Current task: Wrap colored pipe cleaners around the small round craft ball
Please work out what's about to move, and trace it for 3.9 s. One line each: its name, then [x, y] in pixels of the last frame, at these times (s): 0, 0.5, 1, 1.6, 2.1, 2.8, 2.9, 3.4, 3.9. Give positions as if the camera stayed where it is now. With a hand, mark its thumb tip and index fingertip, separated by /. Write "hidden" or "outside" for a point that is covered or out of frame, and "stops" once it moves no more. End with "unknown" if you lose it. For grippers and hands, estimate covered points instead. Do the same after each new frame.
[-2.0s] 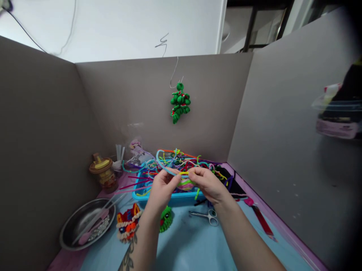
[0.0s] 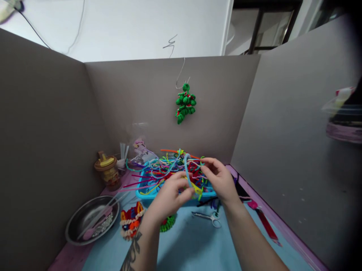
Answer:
multicolored pipe cleaner ball: [194, 190] [196, 198] [190, 194] [195, 204] [184, 199] [185, 202] [186, 201] [181, 180] [183, 183]
left hand: [194, 190]/[194, 198] [194, 197]/[195, 206] [186, 192]/[190, 197] [191, 208]/[194, 210] [186, 196]/[183, 201] [181, 202]/[187, 208] [181, 199]/[187, 205] [181, 182]/[187, 184] [188, 187]/[194, 183]
right hand: [200, 167]/[199, 162] [195, 175]/[192, 177] [190, 181]/[190, 187] [192, 178]/[184, 177] [190, 184]/[185, 189] [188, 194]/[187, 201] [188, 191]/[185, 197] [191, 177]/[187, 171] [190, 181]/[186, 184]

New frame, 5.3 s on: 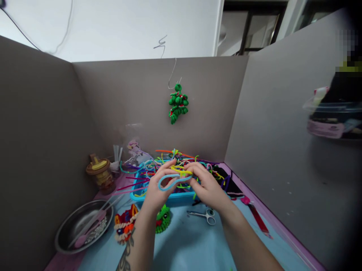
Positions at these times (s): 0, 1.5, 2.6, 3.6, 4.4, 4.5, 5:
multicolored pipe cleaner ball: [181, 178] [177, 176] [177, 177] [170, 181] [173, 186] [172, 186] [174, 183]
left hand: [179, 182]/[179, 176] [175, 179]/[175, 181] [172, 180]/[168, 164] [176, 185]/[171, 169] [181, 195]/[177, 171] [180, 194]/[176, 170] [180, 189]/[171, 168]
right hand: [188, 177]/[184, 178] [185, 181]/[175, 177] [186, 173]/[186, 178] [193, 172]/[189, 171] [180, 184]/[183, 185] [179, 183]/[183, 183] [179, 182]/[178, 176]

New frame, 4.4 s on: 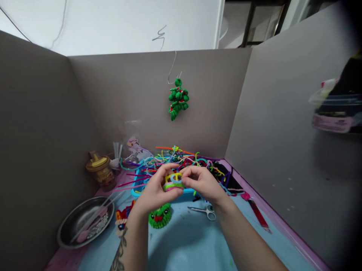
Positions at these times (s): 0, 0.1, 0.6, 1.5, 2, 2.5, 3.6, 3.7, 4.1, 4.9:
multicolored pipe cleaner ball: [174, 182] [173, 182] [174, 179] [179, 174] [179, 172] [177, 171] [182, 178] [182, 177] [184, 180] [180, 176]
left hand: [181, 191]/[177, 168] [181, 190]/[176, 166] [180, 186]/[172, 165] [182, 176]/[182, 177] [173, 169]/[175, 176] [173, 169]/[174, 174] [185, 182]/[186, 180] [185, 182]/[185, 181] [186, 182]/[188, 184] [182, 176]/[183, 174]
right hand: [181, 181]/[184, 181] [179, 179]/[183, 179] [179, 178]/[178, 173] [182, 168]/[184, 169] [187, 171]/[185, 169] [198, 171]/[196, 171] [186, 176]/[186, 172] [186, 176]/[184, 172] [186, 179]/[185, 181] [186, 178]/[184, 182]

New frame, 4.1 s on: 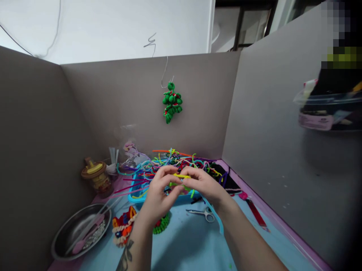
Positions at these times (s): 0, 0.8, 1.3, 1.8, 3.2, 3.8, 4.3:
multicolored pipe cleaner ball: [179, 183] [176, 180] [174, 176] [176, 179] stops
left hand: [181, 186]/[183, 188] [177, 179]/[178, 177] [169, 172]/[170, 175] [171, 173]/[172, 176] [176, 174]/[178, 175] [177, 174]/[179, 181] [174, 171]/[173, 171]
right hand: [182, 182]/[180, 184] [181, 182]/[180, 185] [179, 180]/[177, 169] [180, 174]/[182, 173] [180, 174]/[179, 176] [183, 173]/[184, 177] [180, 172]/[180, 173]

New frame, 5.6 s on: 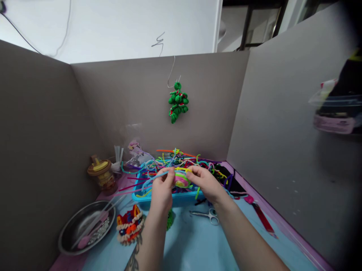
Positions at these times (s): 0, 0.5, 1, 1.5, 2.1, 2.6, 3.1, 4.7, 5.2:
multicolored pipe cleaner ball: [182, 178] [182, 180] [184, 179] [182, 179] [179, 175] [183, 178] [179, 178] [172, 172] [179, 176]
left hand: [175, 169]/[173, 170] [175, 171]/[174, 174] [180, 172]/[180, 179] [178, 174]/[178, 177] [173, 170]/[174, 170] [176, 174]/[178, 174] [174, 171]/[175, 177] [179, 176]/[170, 164] [183, 183]/[181, 169]
right hand: [185, 173]/[187, 179] [186, 178]/[191, 181] [185, 177]/[190, 180] [184, 176]/[188, 180] [192, 165]/[189, 164] [186, 170]/[188, 172] [187, 169]/[185, 167] [187, 171]/[184, 172] [186, 172]/[182, 170]

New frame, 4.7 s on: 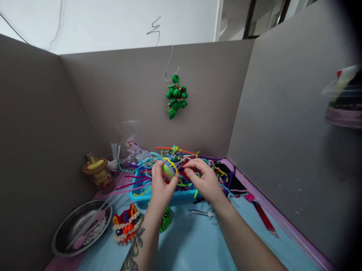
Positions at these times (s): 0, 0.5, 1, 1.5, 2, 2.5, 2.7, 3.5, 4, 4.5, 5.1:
multicolored pipe cleaner ball: [169, 171] [177, 174] [183, 180] [183, 180] [173, 176] [174, 177] [176, 177] [179, 180] [180, 182] [179, 179] [177, 177]
left hand: [177, 175]/[168, 162] [181, 182]/[180, 167] [188, 188]/[185, 168] [193, 194]/[180, 162] [164, 180]/[170, 167] [165, 177]/[167, 168] [167, 177]/[170, 170] [172, 180]/[177, 171] [172, 181]/[179, 173] [169, 177]/[175, 167] [168, 176]/[171, 166]
right hand: [185, 170]/[182, 170] [184, 171]/[180, 168] [193, 171]/[180, 166] [191, 171]/[182, 169] [185, 172]/[180, 169] [188, 167]/[188, 172] [185, 168]/[187, 172] [184, 170]/[180, 172] [188, 172]/[185, 174] [193, 168]/[190, 173] [190, 169]/[187, 169]

